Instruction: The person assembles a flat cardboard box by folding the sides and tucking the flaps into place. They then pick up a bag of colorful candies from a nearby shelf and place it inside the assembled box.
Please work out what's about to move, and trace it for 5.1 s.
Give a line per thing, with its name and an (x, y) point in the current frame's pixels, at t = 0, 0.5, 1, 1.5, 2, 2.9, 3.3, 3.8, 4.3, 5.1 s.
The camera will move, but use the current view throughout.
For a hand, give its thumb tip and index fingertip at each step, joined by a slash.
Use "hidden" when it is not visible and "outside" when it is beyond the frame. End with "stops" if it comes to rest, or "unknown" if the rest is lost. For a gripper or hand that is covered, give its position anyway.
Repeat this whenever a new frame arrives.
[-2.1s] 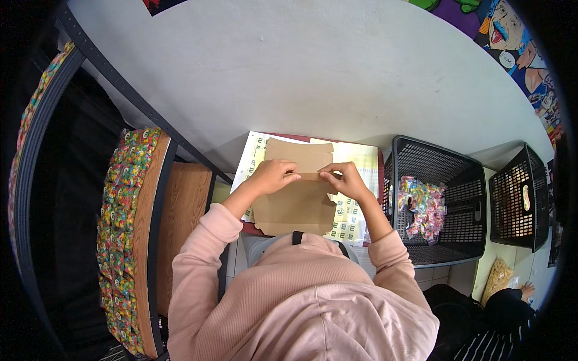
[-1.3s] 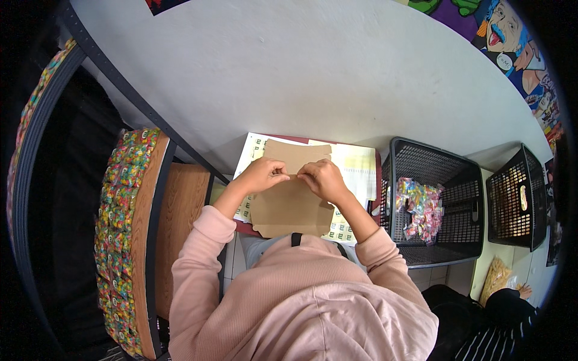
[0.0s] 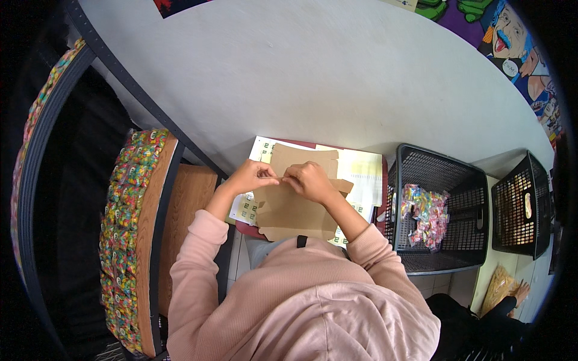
brown cardboard folding box: (296, 208) (295, 206) (293, 206) (302, 162) (297, 196) (299, 195) (296, 195) (287, 200) (284, 204) (280, 202)
left hand: (275, 179)/(273, 177) (271, 178)/(267, 177) (270, 181)/(265, 179) (261, 163)/(246, 143) (298, 219)/(295, 192) (293, 229)/(301, 188) (294, 229)/(298, 187) (296, 210)/(295, 189) (280, 205)/(271, 192) (296, 222)/(279, 193)
right hand: (288, 180)/(290, 177) (281, 178)/(281, 176) (308, 181)/(309, 180) (336, 143)/(335, 148) (330, 193)/(330, 197) (334, 196)/(335, 199) (317, 196)/(320, 195) (287, 204)/(290, 196) unknown

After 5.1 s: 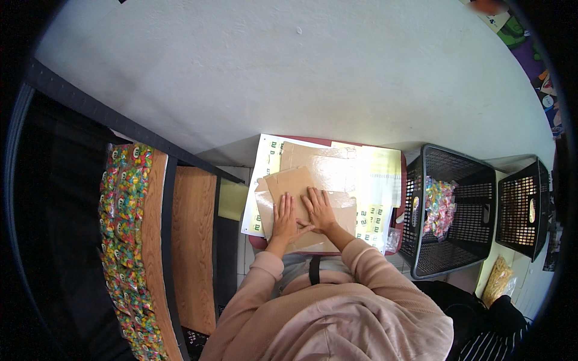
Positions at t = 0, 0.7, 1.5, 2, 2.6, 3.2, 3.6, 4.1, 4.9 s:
brown cardboard folding box: (294, 206) (294, 207) (294, 207) (297, 209) (310, 203) (314, 203) (318, 201) (323, 202) (326, 197)

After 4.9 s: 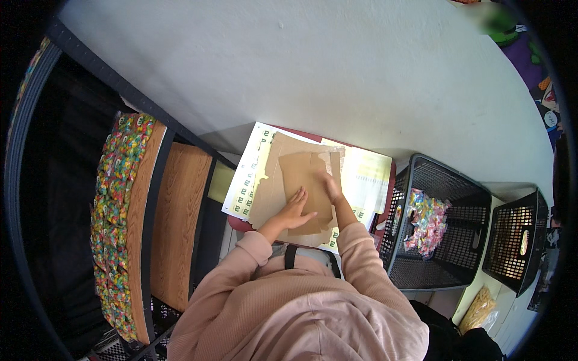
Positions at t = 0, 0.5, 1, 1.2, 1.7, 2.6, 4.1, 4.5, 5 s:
brown cardboard folding box: (309, 191) (307, 191) (307, 192) (306, 192) (307, 191) (308, 191) (296, 194) (297, 195) (301, 193)
left hand: (314, 214)/(304, 189) (306, 221)/(305, 196) (295, 212)/(285, 176) (294, 214)/(286, 175) (293, 216)/(287, 176) (302, 218)/(288, 189) (271, 224)/(259, 188) (271, 224)/(259, 182) (279, 214)/(259, 188)
right hand: (317, 174)/(315, 171) (303, 184)/(310, 163) unknown

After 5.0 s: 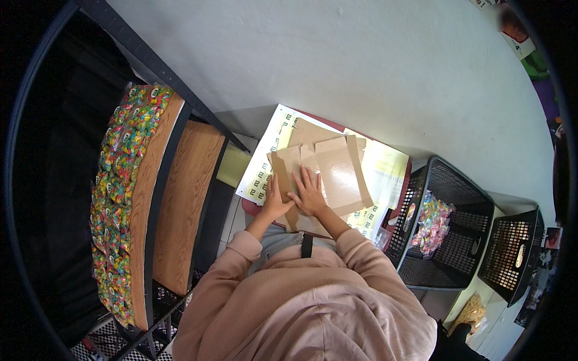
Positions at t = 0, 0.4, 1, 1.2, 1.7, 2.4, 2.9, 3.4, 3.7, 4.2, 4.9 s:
brown cardboard folding box: (318, 181) (328, 185) (326, 180) (313, 163) (343, 139) (350, 140) (333, 145) (345, 178) (344, 174) (356, 176) (349, 166)
left hand: (293, 201)/(275, 172) (295, 177)/(288, 167) (277, 182)/(279, 171) (255, 180)/(260, 168) (270, 217)/(289, 186) (291, 186)/(283, 157) (309, 196)/(312, 181) (355, 192)/(364, 177) (340, 174)/(340, 154) (368, 208)/(359, 151) (367, 207)/(362, 158)
right hand: (288, 194)/(294, 172) (298, 189)/(292, 184) (355, 202)/(355, 202) (341, 204)/(337, 191) (370, 189)/(378, 170) (395, 199)/(399, 170) (391, 197)/(395, 169) (388, 198)/(388, 191) (408, 209)/(408, 200) (394, 227)/(409, 218) (381, 216)/(394, 204)

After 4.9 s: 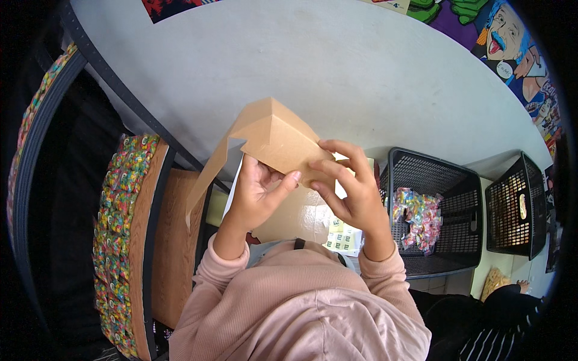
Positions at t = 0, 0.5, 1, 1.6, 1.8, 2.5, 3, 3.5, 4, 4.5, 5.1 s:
brown cardboard folding box: (269, 144) (263, 150) (268, 148) (265, 149) (266, 150) (261, 153) (270, 146) (274, 151) (275, 156) (306, 211) (296, 212)
left hand: (295, 173)/(279, 138) (288, 179)/(271, 140) (299, 183)/(292, 154) (298, 186)/(290, 167) (297, 186)/(287, 166) (300, 190)/(290, 169) (306, 192)/(296, 176) (301, 184)/(296, 167) (282, 167)/(287, 155) (306, 230)/(317, 209) (296, 212)/(301, 212)
right hand: (314, 182)/(313, 163) (307, 193)/(312, 169) (316, 185)/(335, 179) (311, 183)/(332, 178) (310, 182)/(331, 177) (319, 184)/(325, 181) (320, 186)/(329, 186) (304, 194)/(323, 172) (289, 209)/(299, 188) (323, 214)/(322, 199) (334, 220)/(313, 209)

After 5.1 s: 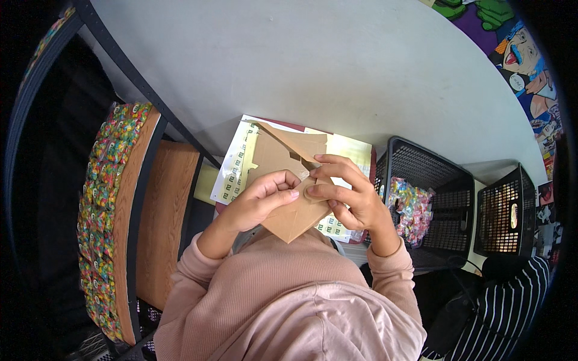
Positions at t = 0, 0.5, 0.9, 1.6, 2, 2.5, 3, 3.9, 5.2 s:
brown cardboard folding box: (296, 191) (298, 190) (297, 190) (292, 207) (292, 202) (292, 198) (293, 197) (291, 199) (277, 163)
left hand: (296, 191)/(301, 192) (297, 186)/(306, 188) (298, 189)/(303, 192) (295, 207)/(300, 211) (294, 199)/(300, 204) (294, 195)/(300, 201) (295, 195)/(299, 201) (296, 194)/(296, 203) (297, 203)/(295, 196)
right hand: (336, 203)/(316, 190) (335, 197)/(317, 187) (326, 202)/(318, 192) (309, 231)/(304, 214) (316, 215)/(322, 211) (309, 221)/(321, 206) (308, 223)/(315, 206) (320, 209)/(307, 200) (309, 198)/(310, 165)

